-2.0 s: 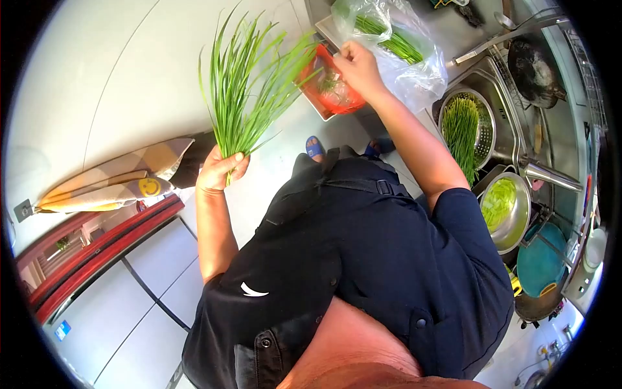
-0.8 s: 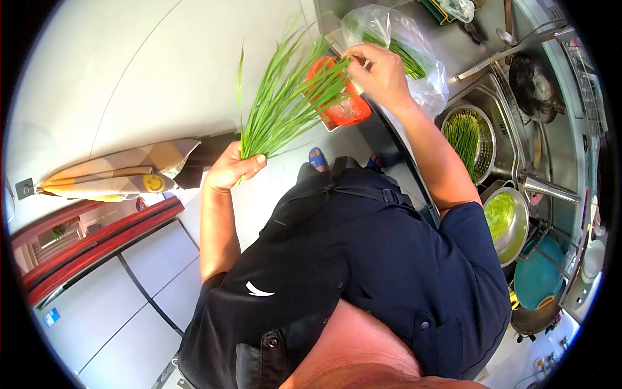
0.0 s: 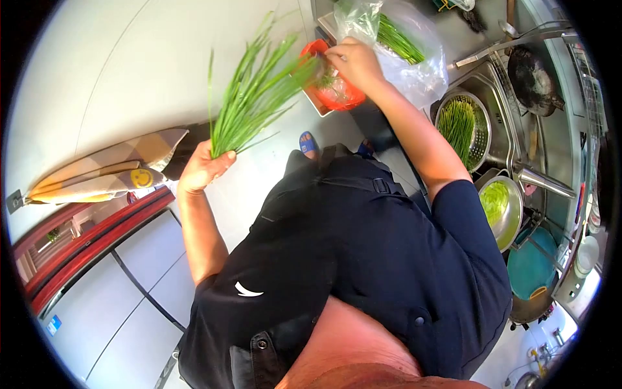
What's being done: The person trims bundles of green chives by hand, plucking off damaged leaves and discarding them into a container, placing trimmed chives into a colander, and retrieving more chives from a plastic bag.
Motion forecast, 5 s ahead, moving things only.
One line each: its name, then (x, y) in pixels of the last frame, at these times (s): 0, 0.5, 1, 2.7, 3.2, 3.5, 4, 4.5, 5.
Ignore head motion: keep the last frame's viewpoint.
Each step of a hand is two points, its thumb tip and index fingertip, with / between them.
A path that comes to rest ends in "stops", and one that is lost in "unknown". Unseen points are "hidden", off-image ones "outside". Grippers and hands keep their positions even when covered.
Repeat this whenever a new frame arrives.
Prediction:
bunch of green chives: (249, 99) (270, 98) (279, 90) hidden (291, 91) (289, 90) (289, 88) (285, 83) (288, 82)
left hand: (234, 153)/(231, 157) (236, 149)/(237, 121) (231, 134)/(237, 99) unknown
right hand: (331, 56)/(329, 52) (332, 63)/(331, 65) (390, 53)/(386, 48) (340, 104)/(341, 101) (338, 101)/(338, 98) (336, 100)/(338, 95) (340, 99)/(345, 97) (349, 93)/(353, 87) (351, 89)/(351, 80)

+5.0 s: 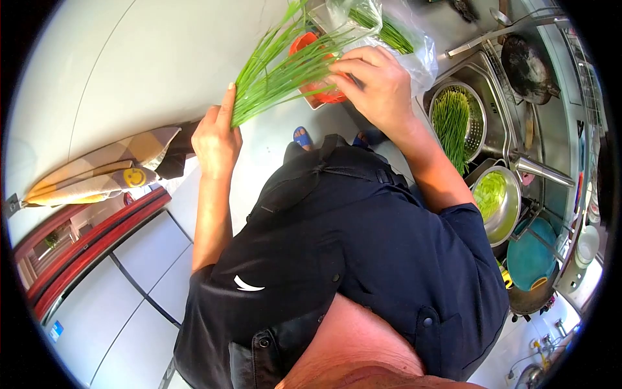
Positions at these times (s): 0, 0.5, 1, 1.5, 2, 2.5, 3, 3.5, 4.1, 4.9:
bunch of green chives: (276, 74) (275, 76) (276, 78) (267, 88) (217, 114) (228, 106) (290, 101) (314, 109) (279, 107) (275, 96)
left hand: (227, 120)/(232, 84) (226, 121)/(232, 84) (228, 121)/(235, 85) (226, 134)/(229, 100) (195, 164)/(187, 135) (194, 151)/(190, 122) (237, 145)/(239, 111) (245, 141)/(263, 105) (217, 134)/(230, 103) (214, 126)/(227, 96)
right hand: (338, 77)/(337, 67) (335, 79)/(336, 72) (328, 84)/(327, 78) (315, 67)/(316, 63) (308, 53)/(309, 50) (318, 56)/(317, 54) (405, 29)/(401, 19) (374, 80)/(363, 75) (336, 82)/(332, 80) (358, 37)/(357, 27)

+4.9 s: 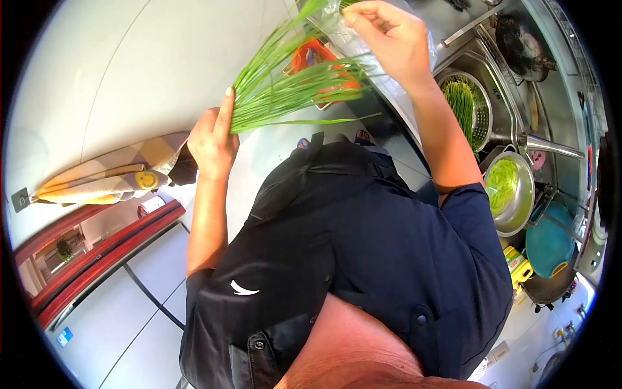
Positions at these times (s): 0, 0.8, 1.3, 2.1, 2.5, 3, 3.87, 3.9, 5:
bunch of green chives: (279, 88) (259, 83) (255, 78) (256, 76) (261, 82) (235, 101) (243, 92) (245, 90) (261, 82)
left hand: (222, 121)/(233, 88) (211, 120)/(209, 90) (210, 122)/(207, 87) (211, 121)/(210, 85) (214, 124)/(218, 90) (203, 143)/(201, 112) (206, 130)/(202, 104) (208, 129)/(204, 102) (217, 119)/(216, 89)
right hand: (348, 22)/(346, 14) (351, 63)/(348, 55) (335, 70)/(329, 65) (323, 64)/(316, 63) (318, 72)/(316, 64) (317, 69)/(318, 70) (324, 48)/(325, 47) (327, 45)/(328, 43) (336, 54)/(335, 51)

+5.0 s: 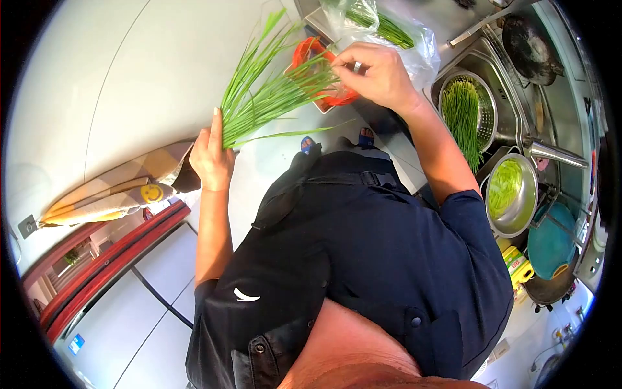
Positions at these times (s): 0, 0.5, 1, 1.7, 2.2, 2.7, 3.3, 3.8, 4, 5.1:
bunch of green chives: (262, 95) (242, 100) (226, 115) (256, 102) (266, 99) (267, 98) (269, 97) (267, 96) (261, 96) (272, 107)
left hand: (219, 135)/(216, 106) (209, 145)/(201, 116) (201, 159)/(190, 135) (217, 138)/(209, 116) (222, 133)/(218, 107) unknown
right hand: (341, 68)/(339, 64) (328, 55)/(330, 54) (326, 75)/(327, 73) (322, 60)/(315, 61) (329, 68)/(327, 64) (316, 75)/(315, 69) (316, 72)/(315, 67) (333, 52)/(332, 48) (346, 50)/(344, 42) (325, 55)/(322, 52)

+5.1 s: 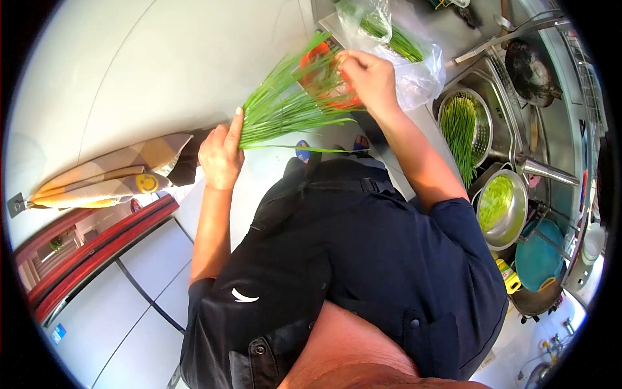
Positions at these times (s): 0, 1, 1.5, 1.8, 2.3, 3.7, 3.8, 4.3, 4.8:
bunch of green chives: (284, 105) (242, 113) (274, 98) (414, 104) (486, 136) (456, 125) (454, 124) (459, 126) (473, 112)
clear plastic bag: (400, 53) (400, 53) (400, 53) (400, 53) (400, 53) (400, 53) (400, 53) (400, 53) (393, 41)
left hand: (228, 138)/(240, 107) (237, 160)/(237, 165) (257, 146)/(252, 153) (358, 120)/(368, 99) (446, 113)/(454, 108) (394, 121)/(395, 103) (395, 124)/(394, 106) (391, 97)/(394, 79) (372, 52)/(382, 36)
right hand: (343, 60)/(339, 57) (333, 75)/(335, 75) (339, 100)/(339, 99) (377, 130)/(370, 103) (461, 135)/(453, 127) (462, 119)/(473, 125) (460, 119)/(472, 125) (458, 128)/(476, 122) (405, 60)/(401, 52)

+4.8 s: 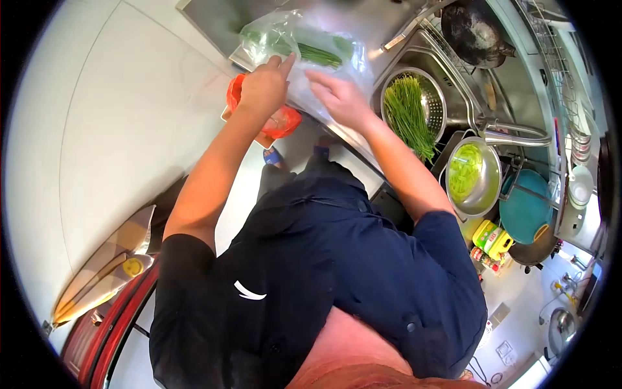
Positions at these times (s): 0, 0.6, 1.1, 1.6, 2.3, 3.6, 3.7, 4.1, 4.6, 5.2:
clear plastic bag: (306, 56) (308, 66) (306, 64) (303, 65) (302, 67) (293, 67) (294, 66) (287, 63) (304, 57) (307, 56)
left hand: (285, 80)/(290, 58) (262, 77)/(260, 77) (258, 81)/(257, 79) (255, 86)/(253, 84) (250, 82)/(248, 82) (249, 69)/(243, 68) (249, 72)/(241, 64) (294, 103)/(301, 83) (304, 102)/(314, 71) (304, 100)/(312, 80)
right hand: (317, 83)/(313, 73) (345, 74)/(345, 69) (334, 66)/(332, 51) (332, 66)/(331, 61) (330, 60)/(331, 58) (329, 65)/(330, 47) (330, 65)/(331, 50) (328, 63)/(327, 42) (329, 64)/(334, 43) (330, 53)/(336, 39)

